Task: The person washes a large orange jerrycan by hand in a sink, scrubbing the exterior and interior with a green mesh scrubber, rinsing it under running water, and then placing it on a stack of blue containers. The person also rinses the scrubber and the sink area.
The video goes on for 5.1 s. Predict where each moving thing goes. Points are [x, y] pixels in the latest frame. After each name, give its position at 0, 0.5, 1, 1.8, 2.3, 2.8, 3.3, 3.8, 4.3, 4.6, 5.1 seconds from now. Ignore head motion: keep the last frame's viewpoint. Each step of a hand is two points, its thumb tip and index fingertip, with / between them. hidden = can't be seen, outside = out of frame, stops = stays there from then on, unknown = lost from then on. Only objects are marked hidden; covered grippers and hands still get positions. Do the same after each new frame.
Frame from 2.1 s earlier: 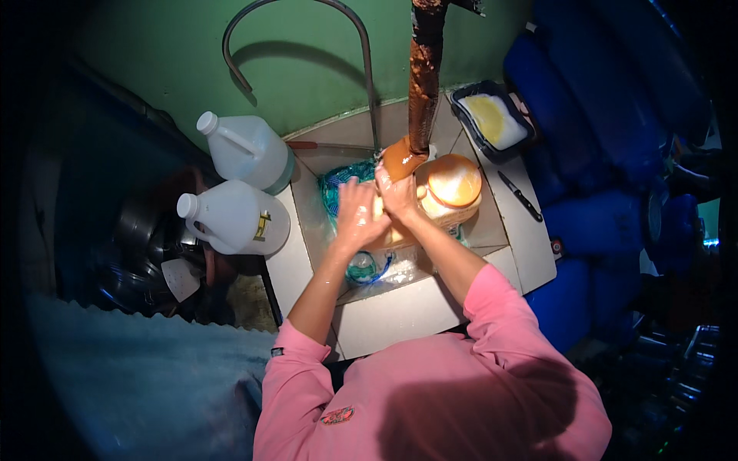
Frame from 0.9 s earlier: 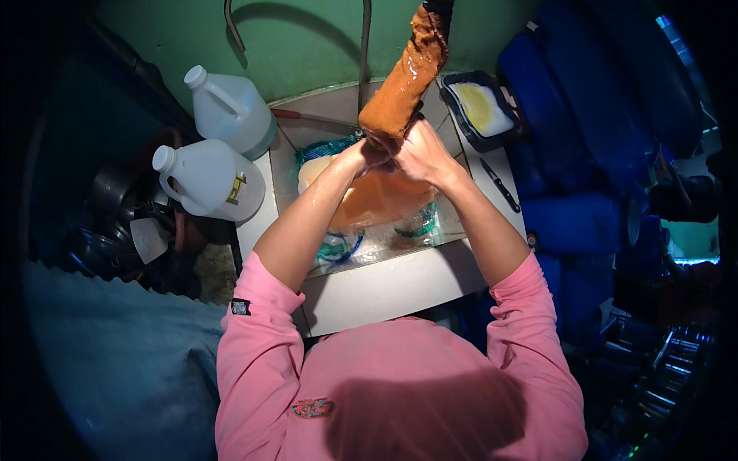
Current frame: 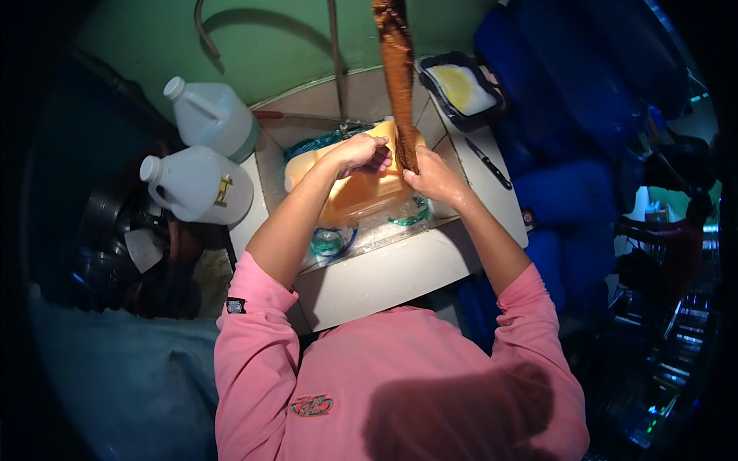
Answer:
orange plastic jerrycan: [355, 187] [355, 187] [349, 177] [359, 182] [358, 179] [363, 173] [368, 179] [352, 181] [358, 183] [356, 178] [355, 175]
round orange screw lid: hidden [392, 149] [405, 144] [415, 150] [415, 152] [413, 155] [420, 146] [405, 174] [408, 154] [408, 152] [426, 216]
blue hose with orange cloth sleeve: [398, 75] [354, 95] [395, 85] [361, 74] [359, 92] [431, 53] [384, 65] [402, 69] [423, 72] [408, 54] [440, 71]
left hand: [384, 139]/[390, 155] [270, 151]/[280, 154] [302, 168]/[287, 165] [293, 186]/[303, 179] [301, 181]/[304, 172] [360, 174]/[350, 162] [367, 178]/[358, 163] [358, 173]/[351, 158] [359, 175]/[350, 165] [355, 173]/[347, 164] [359, 168]/[348, 156]
right hand: [402, 172]/[405, 160] [305, 200]/[302, 189] [381, 182]/[383, 177] [265, 158]/[281, 171] [256, 193]/[255, 178] [418, 128]/[427, 127] [381, 156]/[384, 140] [384, 155]/[398, 156] [350, 132]/[359, 134] [356, 143]/[360, 137] [422, 151]/[432, 150]

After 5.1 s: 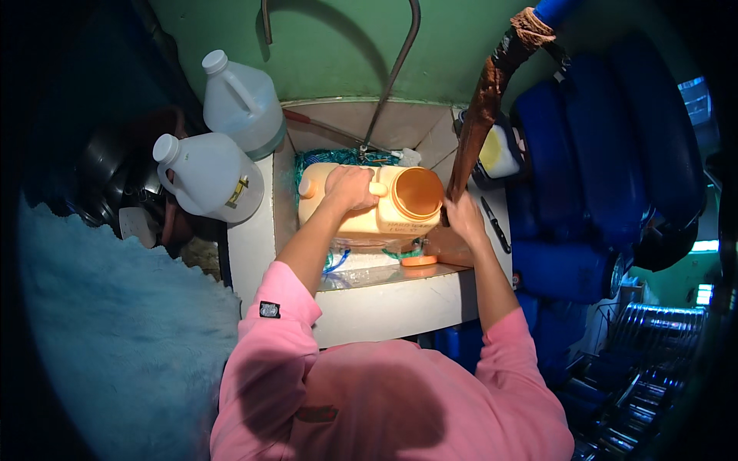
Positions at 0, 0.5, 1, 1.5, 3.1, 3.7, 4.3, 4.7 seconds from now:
orange plastic jerrycan: [371, 207] [369, 211] [375, 225] [371, 211] [394, 226] [406, 211] [470, 224] [471, 230]
blue hose with orange cloth sleeve: [477, 124] [462, 131] [440, 105] [447, 130] [469, 108] [490, 78] stops
left hand: [375, 199]/[365, 184] [371, 207]/[360, 199] [393, 238]/[391, 225] [384, 234]/[387, 222] [406, 203]/[406, 182] [408, 175]/[385, 174] [372, 218]/[375, 213] [375, 231]/[372, 222]
right hand: [439, 199]/[447, 199] [382, 238]/[385, 219] [360, 166]/[365, 181] [313, 214]/[326, 215] [382, 179]/[378, 153] [417, 222]/[420, 202] [568, 252]/[546, 193] [573, 265]/[551, 204]

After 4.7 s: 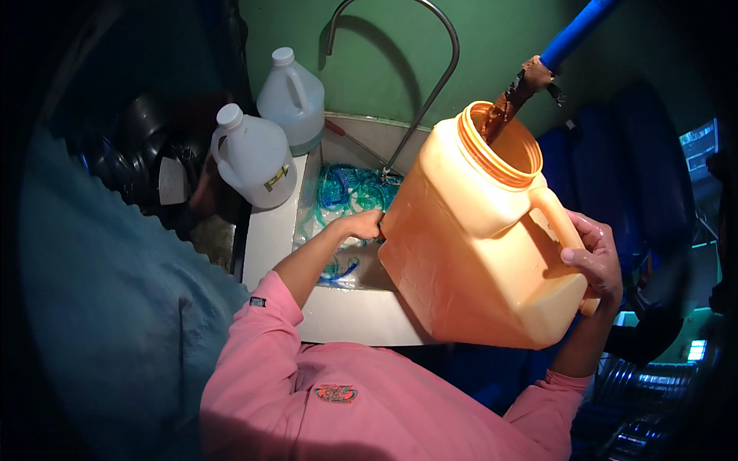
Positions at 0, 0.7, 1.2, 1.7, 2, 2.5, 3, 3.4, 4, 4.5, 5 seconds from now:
orange plastic jerrycan: [479, 240] [479, 245] [454, 204] [521, 228] [522, 214] [507, 202] [422, 188] [400, 213] [406, 201] [426, 218] [413, 226]
blue hose with orange cloth sleeve: [507, 106] [507, 106] [507, 106] [507, 106] [507, 106] [507, 106] [507, 106] [466, 115] [490, 135] [461, 115] [478, 128]
left hand: [389, 239]/[387, 231] [453, 125]/[473, 111] [438, 77]/[456, 76] [386, 156]/[409, 171] [421, 207]/[441, 215] [401, 204]/[420, 207] [375, 178]/[339, 170] [407, 219]/[381, 203] [398, 189]/[369, 183] [405, 223]/[377, 204] [403, 207]/[391, 178]
right hand: [566, 256]/[549, 211] [524, 302]/[503, 288] [472, 313]/[462, 301] [602, 360]/[611, 330] [619, 340]/[652, 280] [601, 317]/[633, 260] [532, 236]/[537, 215] [377, 131]/[373, 148] [443, 203]/[457, 202] [399, 148]/[386, 175] [360, 150]/[377, 141]

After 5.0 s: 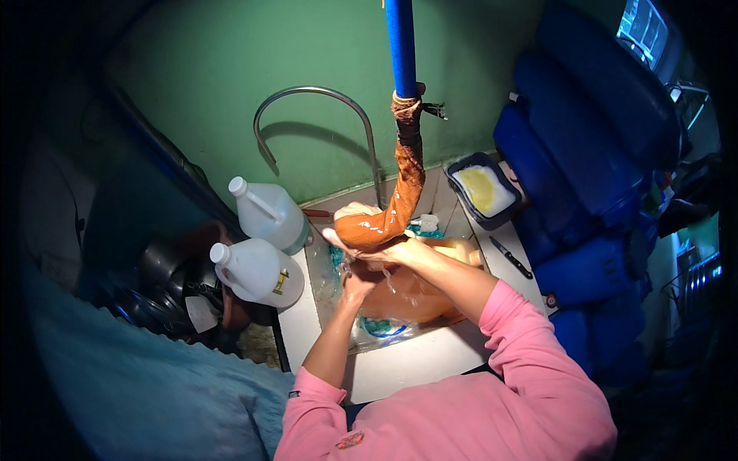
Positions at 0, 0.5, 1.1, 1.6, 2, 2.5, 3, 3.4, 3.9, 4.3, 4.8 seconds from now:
orange plastic jerrycan: [413, 280] [452, 236] [489, 247] [432, 224] [507, 262] [533, 265] [536, 255] [540, 241] [517, 251] [496, 262] [433, 253]
blue hose with orange cloth sleeve: [406, 184] [410, 139] [410, 139] [410, 139] [410, 139] [418, 138] [429, 117] [439, 101] [441, 135] stops
left hand: [396, 268]/[376, 246] [424, 211]/[383, 189] [380, 181]/[391, 177] [331, 137]/[333, 145] [396, 183]/[397, 148] [439, 159]/[428, 138] [429, 145]/[414, 123] [433, 144]/[414, 121] [381, 188]/[372, 165] [374, 230]/[405, 225] [372, 246]/[400, 246]
right hand: [328, 247]/[342, 229] [560, 222]/[536, 212] [539, 314]/[535, 301] [497, 315]/[494, 304] [555, 344]/[565, 325] [558, 354]/[571, 333] [559, 342]/[576, 319] [590, 327]/[577, 310] [612, 334]/[603, 319] [633, 323]/[646, 284] [436, 367]/[514, 251]

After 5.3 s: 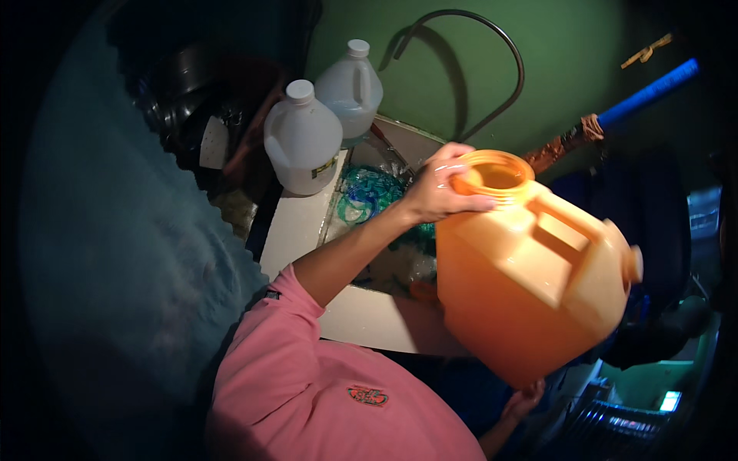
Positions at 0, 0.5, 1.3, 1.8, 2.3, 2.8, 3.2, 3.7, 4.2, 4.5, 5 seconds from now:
orange plastic jerrycan: [530, 267] [536, 298] [532, 305] [528, 306] [476, 242] [486, 230] [516, 266] [474, 251] [509, 260] [520, 209] [498, 243]
blue hose with orange cloth sleeve: [550, 152] [550, 152] [508, 176] [510, 182] [530, 162] [561, 148] stops
left hand: [487, 210]/[471, 187] [495, 252]/[493, 219] [434, 222]/[437, 221] [439, 226]/[440, 223] [469, 124]/[477, 127] [421, 151]/[427, 144] [498, 115]/[512, 127] [452, 99]/[473, 104] [444, 197]/[442, 194] [437, 242]/[434, 234] [419, 200]/[416, 188]
right hand: [552, 384]/[557, 368] [598, 313]/[610, 292] [595, 326]/[606, 309] [595, 328]/[610, 310] [513, 284]/[525, 273] [534, 241]/[539, 228] [580, 251]/[571, 233] [474, 338]/[466, 327] [574, 383]/[617, 347] [540, 295]/[621, 235] [556, 347]/[599, 329]

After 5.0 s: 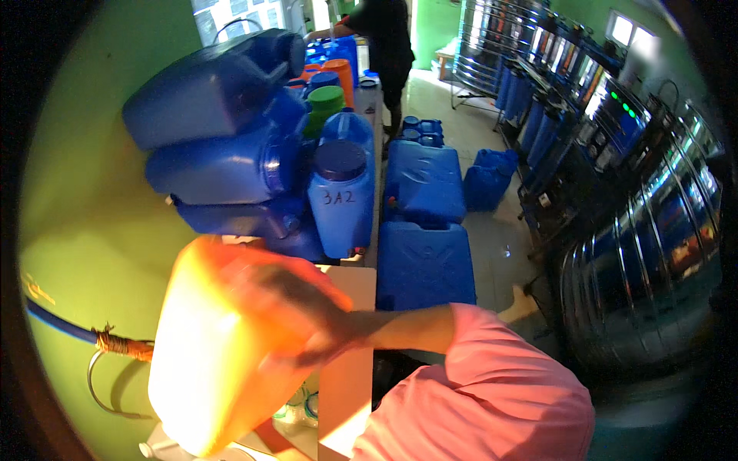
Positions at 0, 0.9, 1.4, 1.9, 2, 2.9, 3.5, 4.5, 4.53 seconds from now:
orange plastic jerrycan: [236, 343] [253, 312] [255, 315] [254, 315] [254, 316] [301, 278] [323, 240] [295, 281] [294, 281]
blue hose with orange cloth sleeve: [133, 348] [133, 348] [172, 353] [164, 356] stops
left hand: [238, 381]/[231, 376] [235, 353]/[218, 367] [245, 362]/[242, 368] [275, 343]/[273, 340] [281, 344]/[277, 344] [310, 345]/[311, 351] [324, 322]/[320, 326] [268, 349]/[265, 350] [264, 350]/[262, 351]
right hand: [272, 364]/[244, 295] [245, 253]/[242, 229] [252, 261]/[246, 237] [260, 267]/[242, 242] [261, 268]/[242, 242] [306, 212]/[302, 179] [335, 175]/[350, 153] [306, 210]/[301, 180] [305, 212]/[301, 182]

